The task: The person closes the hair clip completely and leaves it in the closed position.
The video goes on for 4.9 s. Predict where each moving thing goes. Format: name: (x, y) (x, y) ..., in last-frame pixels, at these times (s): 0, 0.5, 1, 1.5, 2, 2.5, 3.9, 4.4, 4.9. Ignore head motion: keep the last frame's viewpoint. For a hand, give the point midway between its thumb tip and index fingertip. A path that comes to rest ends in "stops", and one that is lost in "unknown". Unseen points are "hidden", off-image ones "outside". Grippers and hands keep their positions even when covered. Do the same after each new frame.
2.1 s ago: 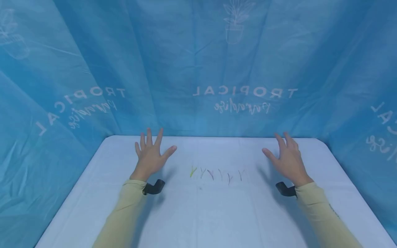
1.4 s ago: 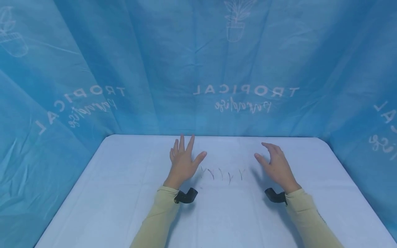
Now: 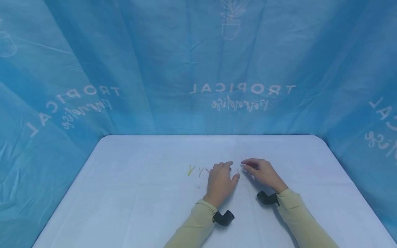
left hand: (236, 169) (238, 175) (241, 180) (241, 180) (240, 179) (237, 175) (231, 169) stops

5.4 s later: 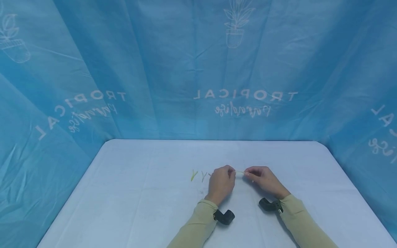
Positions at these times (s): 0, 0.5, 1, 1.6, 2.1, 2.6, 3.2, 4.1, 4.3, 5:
left hand: (235, 172) (236, 172) (237, 173) (237, 175) (237, 175) (238, 175) (238, 174) (243, 175) (244, 176) (247, 180)

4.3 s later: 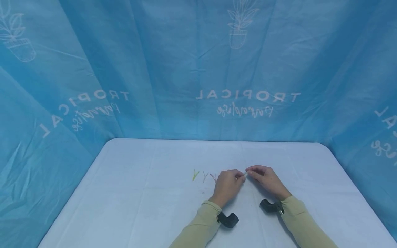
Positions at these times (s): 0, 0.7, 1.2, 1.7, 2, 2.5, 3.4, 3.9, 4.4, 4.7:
left hand: (246, 176) (249, 180) (249, 180) (249, 180) (249, 180) (249, 180) (241, 176) (230, 174) (228, 178) (229, 182)
right hand: (248, 171) (248, 170) (248, 170) (249, 172) (249, 172) (250, 172) (250, 171) (249, 169) (242, 173) (239, 175)

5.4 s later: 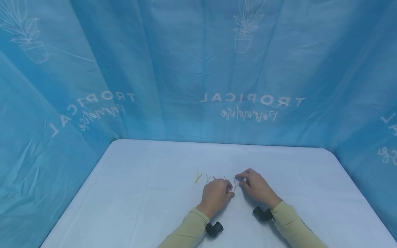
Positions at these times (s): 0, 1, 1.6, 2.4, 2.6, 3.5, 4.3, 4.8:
left hand: (234, 191) (233, 190) (234, 190) (232, 187) (232, 186) (227, 183) (227, 180) (226, 179)

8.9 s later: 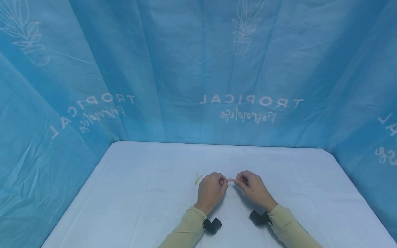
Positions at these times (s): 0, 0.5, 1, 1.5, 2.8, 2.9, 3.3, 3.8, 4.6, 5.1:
pink hair clip: (231, 180) (231, 179) (232, 178) (233, 178) (236, 179) (237, 179) (239, 180) (241, 181) (244, 181) (244, 179)
left hand: (226, 181) (227, 180) (228, 180) (229, 180) (233, 183) (234, 184) (236, 183) (239, 184) (244, 185) (245, 183)
right hand: (237, 181) (237, 179) (238, 179) (238, 178) (242, 176) (243, 176) (244, 175) (244, 174) (246, 173) (247, 172)

